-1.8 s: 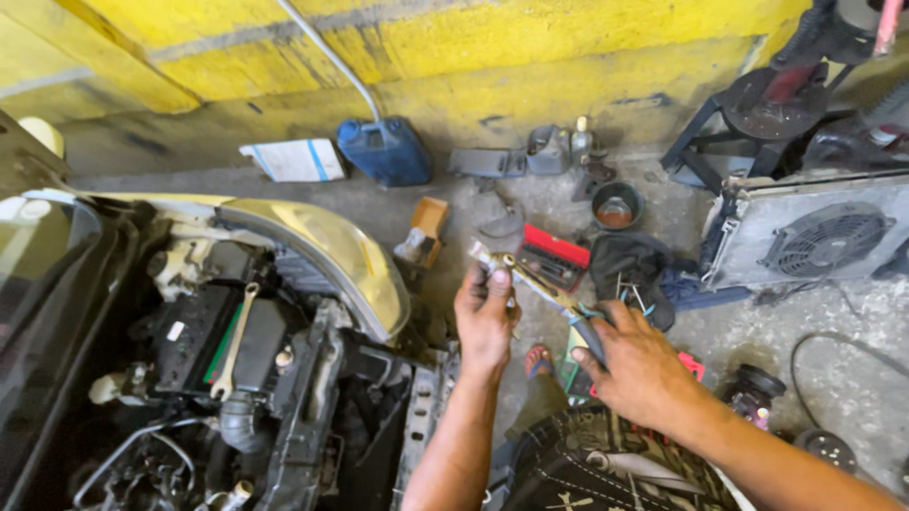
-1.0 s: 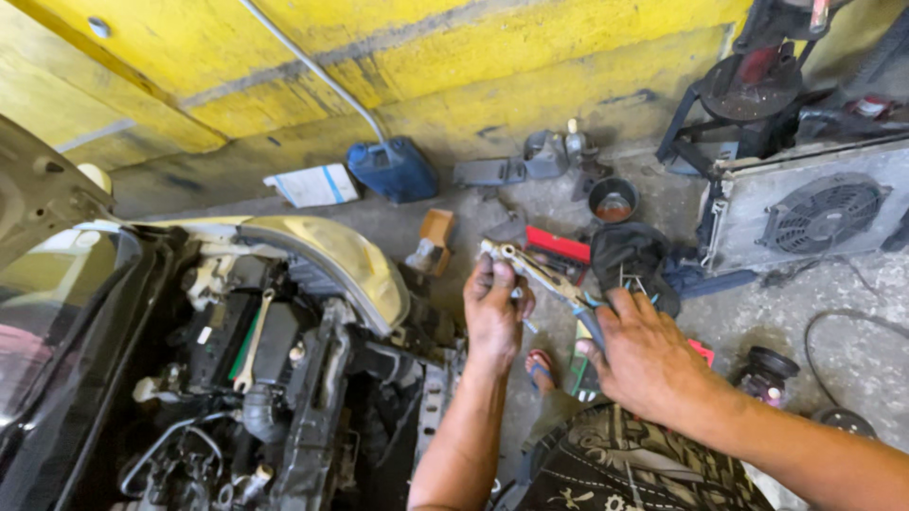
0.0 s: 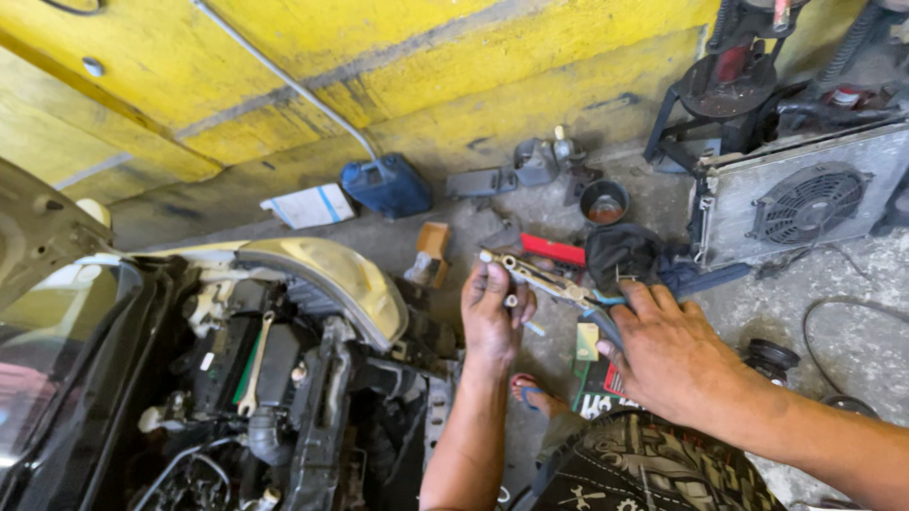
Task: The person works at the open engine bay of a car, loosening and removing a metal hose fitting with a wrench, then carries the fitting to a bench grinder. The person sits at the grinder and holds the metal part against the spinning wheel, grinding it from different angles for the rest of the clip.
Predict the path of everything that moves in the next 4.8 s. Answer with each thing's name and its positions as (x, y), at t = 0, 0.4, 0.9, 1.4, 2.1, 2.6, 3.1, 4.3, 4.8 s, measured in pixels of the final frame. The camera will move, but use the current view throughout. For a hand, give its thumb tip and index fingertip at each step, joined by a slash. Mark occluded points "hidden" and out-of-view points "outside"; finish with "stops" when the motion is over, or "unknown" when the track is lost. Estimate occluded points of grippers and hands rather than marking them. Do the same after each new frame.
metal hose fitting: (498, 263) (511, 250) (523, 268) (452, 272) (488, 280) (489, 288) (443, 346) outside outside
locking pliers with blue-grey grip: (571, 291) (586, 282) (617, 289) (770, 222) hidden hidden hidden hidden hidden
left hand: (490, 266)/(516, 260) (506, 253)/(529, 254) (539, 285)/(540, 280) (462, 279)/(453, 278) (499, 269)/(501, 275) (492, 278)/(500, 279) (440, 347)/(452, 339) outside outside
right hand: (607, 353)/(621, 317) (645, 351)/(645, 313) (695, 331)/(685, 298) (726, 273)/(740, 267) (588, 304)/(594, 282) (562, 306)/(572, 304) (464, 338)/(457, 325) outside outside

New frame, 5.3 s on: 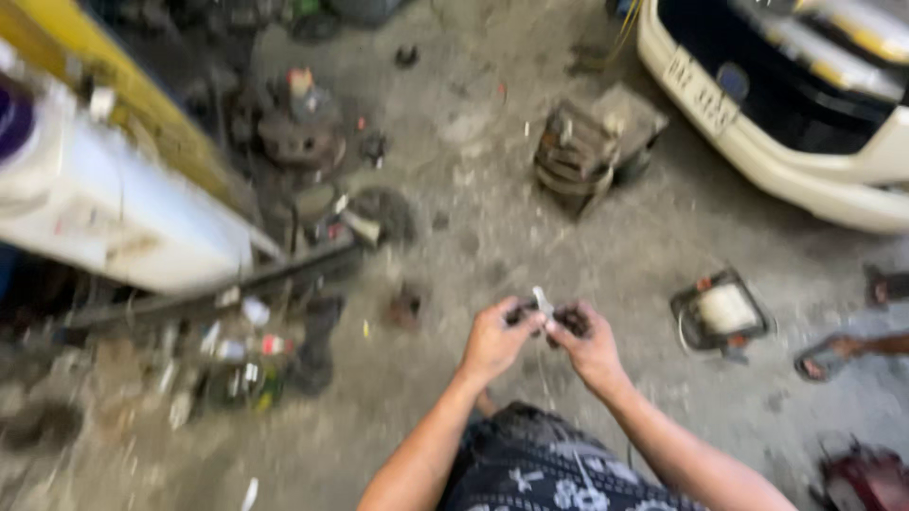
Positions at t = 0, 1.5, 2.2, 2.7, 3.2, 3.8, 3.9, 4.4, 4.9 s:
metal hose fitting: (543, 305) outside (354, 2) (326, 60) (331, 86) (317, 103) (315, 103) (319, 116) (316, 116)
left hand: (540, 318)/(539, 310) outside outside/(356, 5) (324, 53)/(329, 62) (330, 79)/(331, 89) (317, 96)/(316, 106) (315, 97)/(314, 107) (319, 108)/(316, 115) (315, 107)/(317, 115)
right hand: (550, 326)/(554, 316) outside outside (313, 64)/(315, 64) (296, 99)/(296, 101) (296, 102)/(295, 105) (303, 103)/(300, 107) (327, 117)/(322, 121) (322, 117)/(325, 121)

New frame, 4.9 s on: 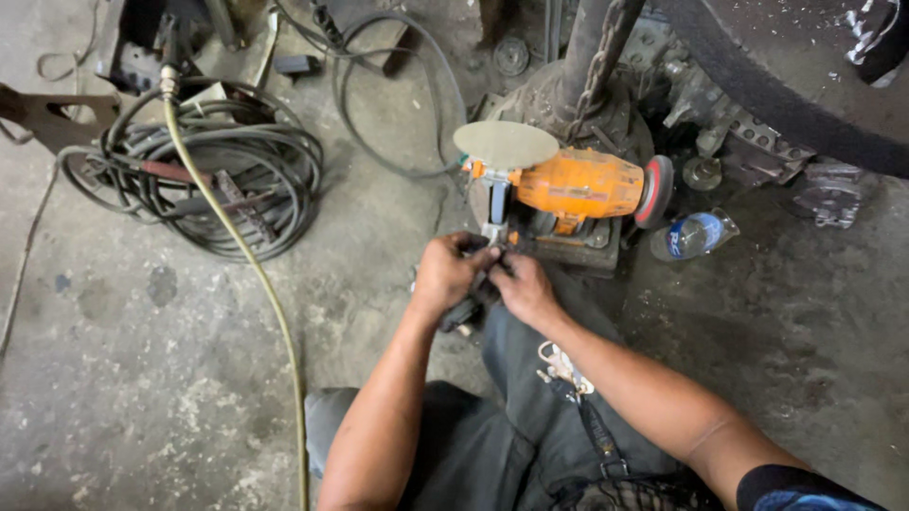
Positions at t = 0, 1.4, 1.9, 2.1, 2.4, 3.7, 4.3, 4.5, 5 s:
left hand: (494, 254)/(483, 250) (488, 238)/(480, 260) (487, 232)/(476, 256) (487, 230)/(479, 257) (486, 230)/(478, 257) (480, 231)/(472, 259) (481, 235)/(473, 264) stops

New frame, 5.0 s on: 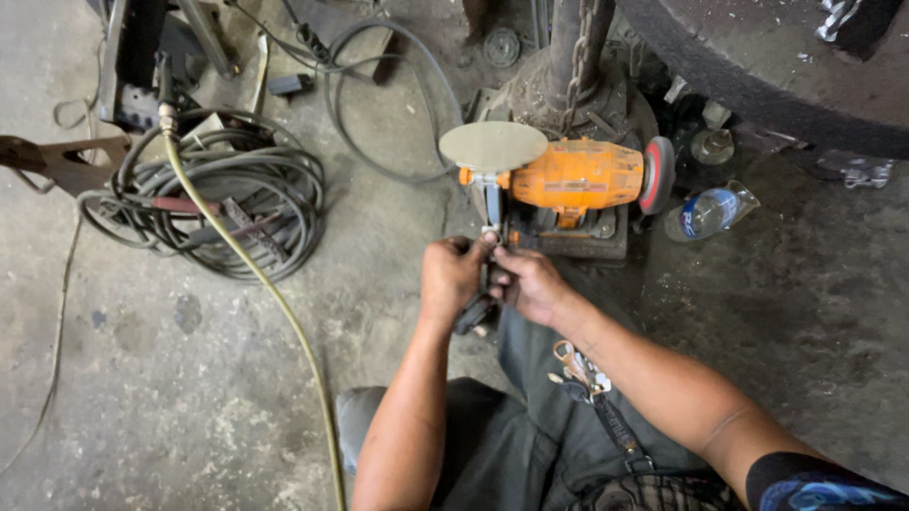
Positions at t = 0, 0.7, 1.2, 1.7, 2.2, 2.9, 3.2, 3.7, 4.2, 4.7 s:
metal hose fitting: (490, 238) (491, 242) (489, 242) (490, 241) (488, 242) (490, 245) (488, 246) (490, 245) (495, 260) (490, 257)
left hand: (490, 234)/(481, 262) (491, 234)/(485, 265) (489, 235)/(482, 264) (490, 234)/(484, 263) (488, 236)/(477, 264) (490, 240)/(481, 266) (490, 240)/(483, 268) (489, 247)/(480, 268) (490, 261)/(483, 264) (488, 250)/(483, 264)
right hand: (498, 249)/(497, 259) (498, 251)/(493, 256) (497, 252)/(493, 257) (497, 252)/(492, 258) (494, 253)/(490, 257) (496, 256)/(491, 261) (496, 257)/(491, 263) (495, 262)/(492, 268) (493, 272)/(485, 269) (496, 263)/(485, 277)

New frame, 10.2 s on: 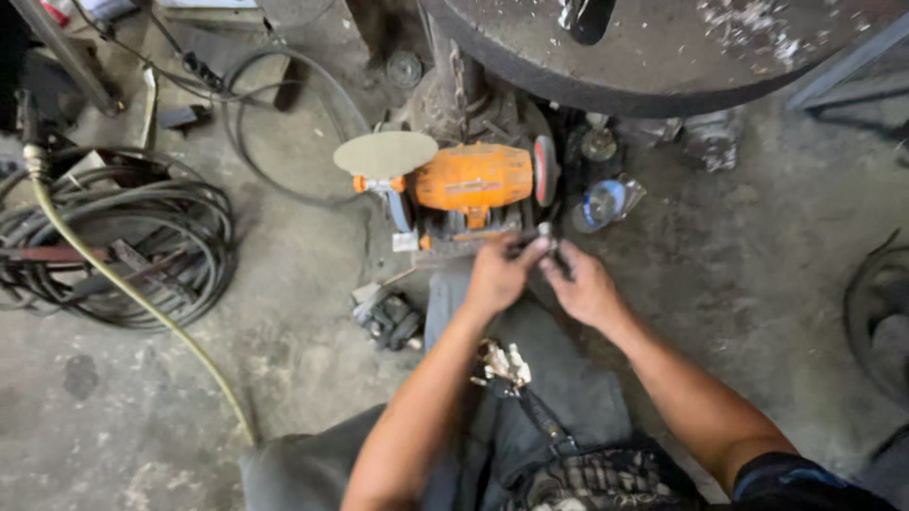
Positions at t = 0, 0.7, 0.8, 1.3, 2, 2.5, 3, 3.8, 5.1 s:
metal hose fitting: (545, 236) (553, 218) stops
left hand: (542, 245)/(538, 243) (558, 220)/(563, 220) (557, 220)/(562, 220) (555, 222)/(557, 224) (553, 223)/(557, 225) (556, 225)/(556, 224) (558, 221)/(558, 228) (549, 224)/(550, 223) (547, 223)/(550, 222)
right hand: (541, 261)/(546, 248) (552, 231)/(559, 228) (553, 231)/(559, 228) (553, 237)/(559, 230) (552, 237)/(556, 229) (555, 234)/(559, 222) (550, 244)/(559, 209) (551, 227)/(553, 205) (548, 222)/(549, 216)

